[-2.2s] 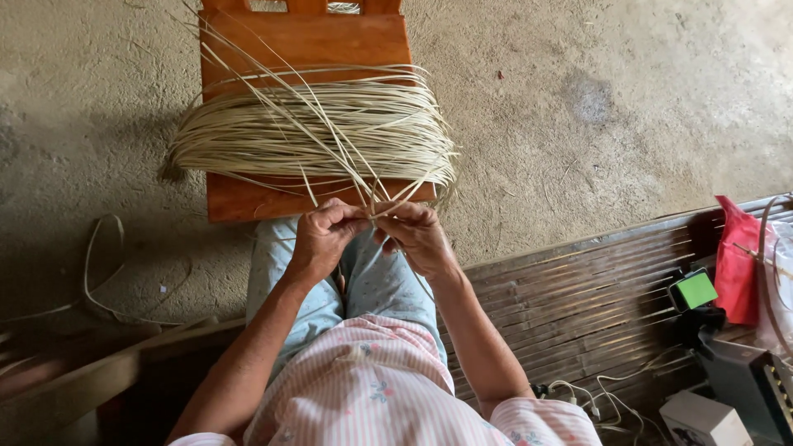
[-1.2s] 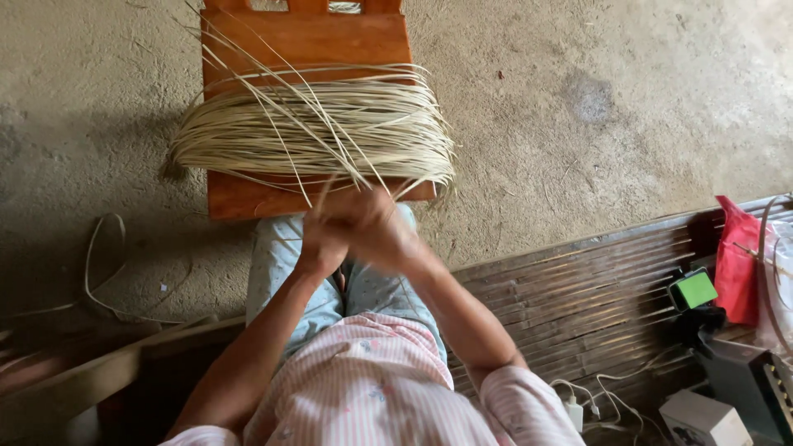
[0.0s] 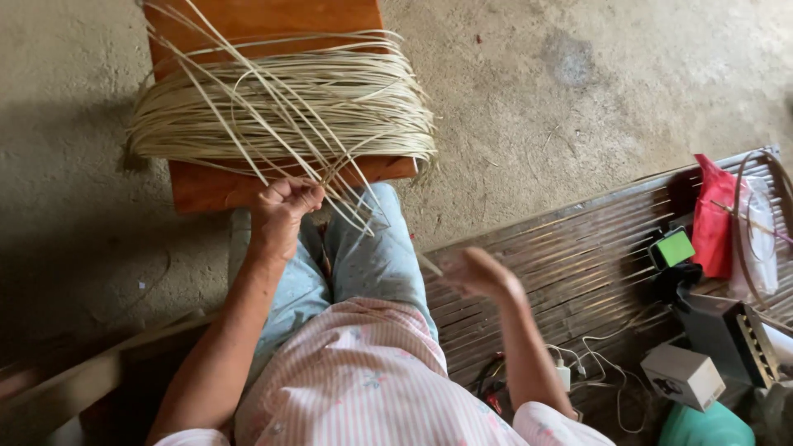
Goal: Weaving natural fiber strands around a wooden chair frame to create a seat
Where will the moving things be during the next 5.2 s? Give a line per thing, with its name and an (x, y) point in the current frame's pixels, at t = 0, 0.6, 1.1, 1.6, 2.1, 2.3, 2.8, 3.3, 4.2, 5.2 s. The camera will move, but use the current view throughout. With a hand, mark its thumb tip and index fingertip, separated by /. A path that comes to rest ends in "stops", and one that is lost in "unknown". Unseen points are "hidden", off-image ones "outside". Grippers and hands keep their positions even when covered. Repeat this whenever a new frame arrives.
small bunch of interlaced fiber strands: (328, 186) (329, 188) (327, 190) (325, 186) (350, 197) (355, 199) (365, 204) (365, 207) (356, 202) (353, 203)
left hand: (325, 186)/(317, 186) (327, 188)/(319, 185) (329, 187)/(321, 185) (320, 189)/(317, 186) (355, 198)/(346, 202) (361, 200)/(348, 202) (370, 210)/(356, 215) (366, 212)/(363, 213) (362, 202)/(354, 201) (356, 200)/(349, 199)
right hand: (442, 278)/(442, 278) (384, 229)/(388, 222) (388, 219)/(389, 215) outside/(780, 174) (410, 173)/(409, 175) (395, 173)/(396, 173) (372, 188)/(367, 188) (376, 193)/(373, 187) (363, 206)/(374, 184) (352, 215)/(367, 186)

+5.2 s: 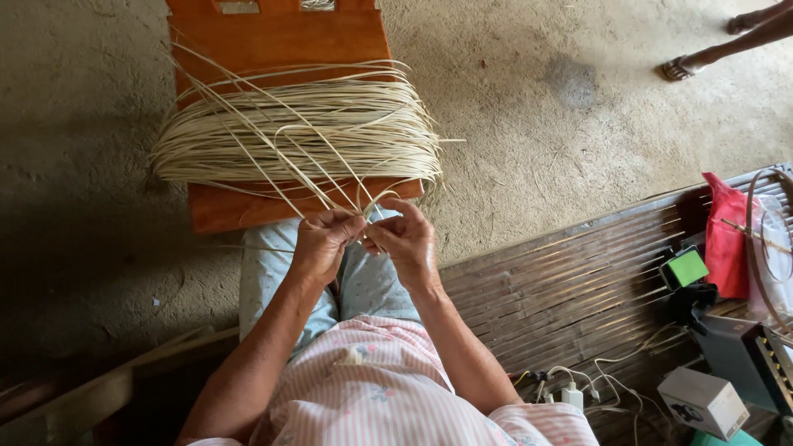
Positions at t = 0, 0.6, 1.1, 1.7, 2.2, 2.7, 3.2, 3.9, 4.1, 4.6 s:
small bunch of interlaced fiber strands: (364, 219) (369, 214) (361, 209) (332, 216) (335, 215) (345, 218) (346, 217) (343, 219) stops
left hand: (368, 217)/(361, 216) (372, 216)/(367, 216) (359, 214)/(356, 212) (328, 230)/(322, 221) (332, 227)/(326, 218) (345, 219)/(340, 213) (352, 224)/(344, 222) (343, 226)/(335, 225) stops
right hand: (363, 231)/(378, 204) (376, 214)/(378, 210) (295, 274)/(287, 263) (396, 233)/(386, 216) (398, 237)/(394, 236) unknown

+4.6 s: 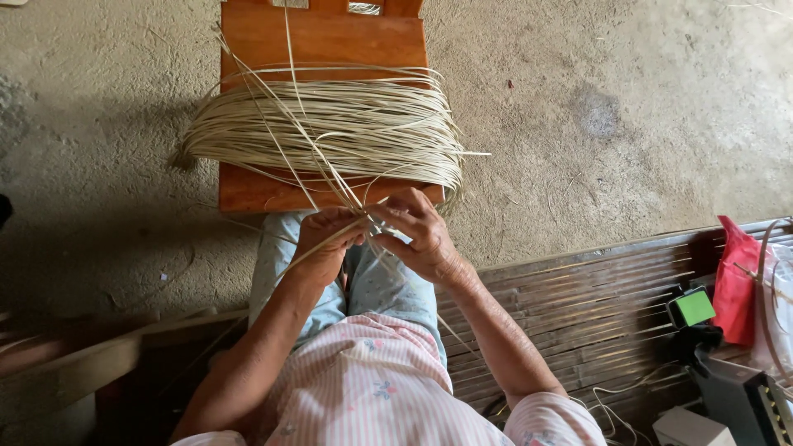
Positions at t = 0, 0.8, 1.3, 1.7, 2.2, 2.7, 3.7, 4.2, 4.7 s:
small bunch of interlaced fiber strands: (367, 217) (363, 219) (363, 220) (351, 230) (353, 224) (347, 222) (356, 219) (366, 214) (365, 215)
left hand: (369, 227)/(362, 219) (363, 223)/(360, 219) (367, 228)/(364, 222) (365, 228)/(360, 230) (355, 231)/(356, 231) (338, 223)/(340, 227) (359, 225)/(358, 227) (368, 219)/(362, 223) (365, 218)/(358, 218)
right hand: (371, 234)/(366, 206) (369, 229)/(352, 204) (361, 237)/(349, 221) (328, 213)/(314, 202) (298, 140)/(313, 154) (401, 244)/(395, 233) (685, 137)/(678, 127) (377, 218)/(375, 208) (365, 223)/(374, 198)

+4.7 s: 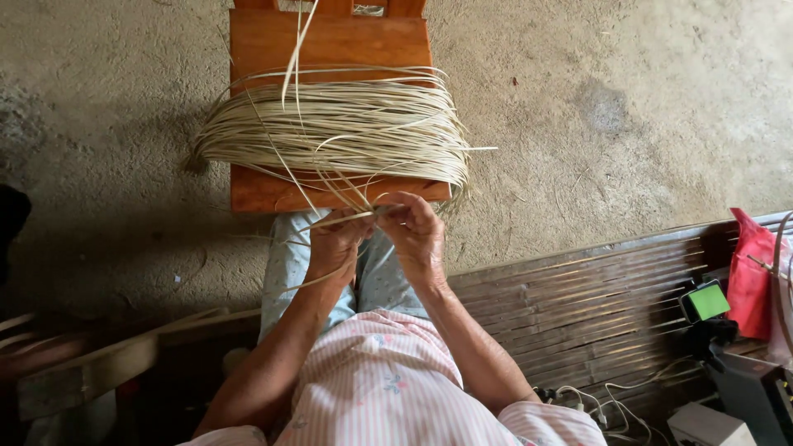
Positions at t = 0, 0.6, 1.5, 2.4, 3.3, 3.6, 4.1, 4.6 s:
small bunch of interlaced fiber strands: (373, 212) (364, 211) (365, 214) (372, 213) (382, 225) stops
left hand: (373, 215)/(366, 215) (374, 219)/(365, 220) (368, 215)/(362, 214) (378, 215)/(368, 220) (388, 229)/(382, 233) stops
right hand: (373, 219)/(382, 194) (371, 247)/(368, 205) (466, 193)/(477, 180) (377, 234)/(375, 218) (402, 195)/(396, 192) (404, 196)/(399, 214) (384, 198)/(386, 194) (382, 206)/(385, 197)

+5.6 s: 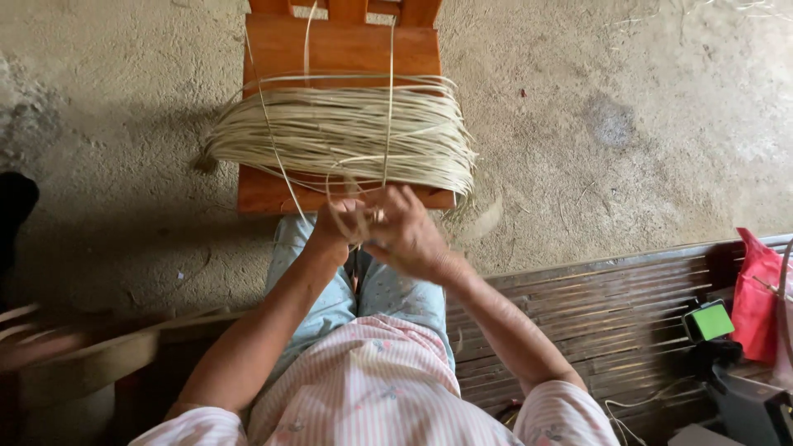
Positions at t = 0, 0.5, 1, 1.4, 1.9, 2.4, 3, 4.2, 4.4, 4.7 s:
small bunch of interlaced fiber strands: (365, 218) (376, 211) (396, 215) (392, 215) (350, 219) (354, 198) (377, 218) (361, 249) (365, 251) (356, 248)
left hand: (370, 208)/(367, 222) (381, 214)/(366, 223) (392, 211)/(389, 212) (386, 220)/(377, 192) (382, 223)/(361, 189) (305, 203)/(309, 201) (148, 215)/(140, 218) (356, 261)/(352, 245) (359, 258)/(358, 250) (360, 264)/(349, 239)
right hand: (359, 240)/(370, 234) (367, 220)/(371, 215) (396, 176)/(405, 197) (410, 139)/(424, 164) (340, 140)/(354, 166) (486, 134)/(485, 169) (557, 191)/(558, 207) (369, 258)/(372, 246) (370, 273)/(361, 244) (374, 271)/(359, 236)

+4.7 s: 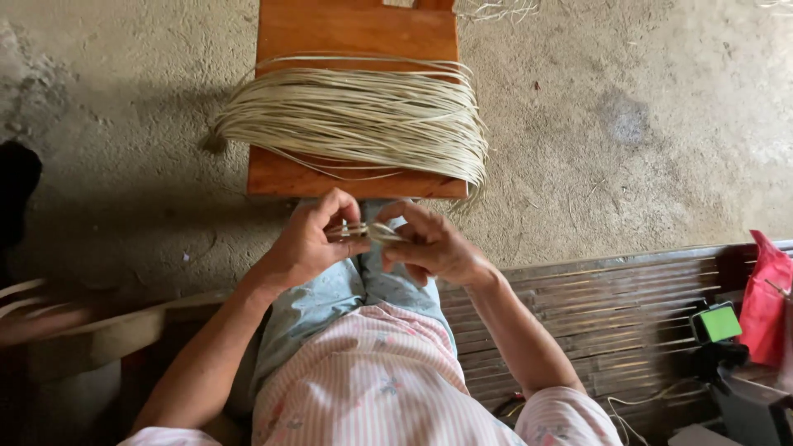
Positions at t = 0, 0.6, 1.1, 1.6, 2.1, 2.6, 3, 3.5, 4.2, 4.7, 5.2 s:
small bunch of interlaced fiber strands: (368, 232) (380, 238) (374, 230) (375, 231) (386, 248) (397, 250) (393, 251) (396, 256) (395, 257) (394, 244) (393, 246)
left hand: (372, 248)/(361, 222) (380, 257)/(366, 247) (377, 252)/(367, 237) (375, 247)/(366, 243) (369, 250)/(365, 248) (395, 255)/(390, 246) (388, 264)/(389, 237) (385, 252)/(396, 253) (389, 255)/(398, 247) (379, 242)/(386, 235) (385, 248)/(389, 241)
right hand: (386, 256)/(371, 219) (392, 246)/(393, 239) (389, 222)/(394, 226) (395, 232)/(403, 232) (411, 253)/(419, 259) (425, 262)/(407, 216) (412, 251)/(401, 244) (419, 256)/(415, 253) (411, 256)/(382, 286) (404, 253)/(399, 227) (412, 246)/(407, 244)

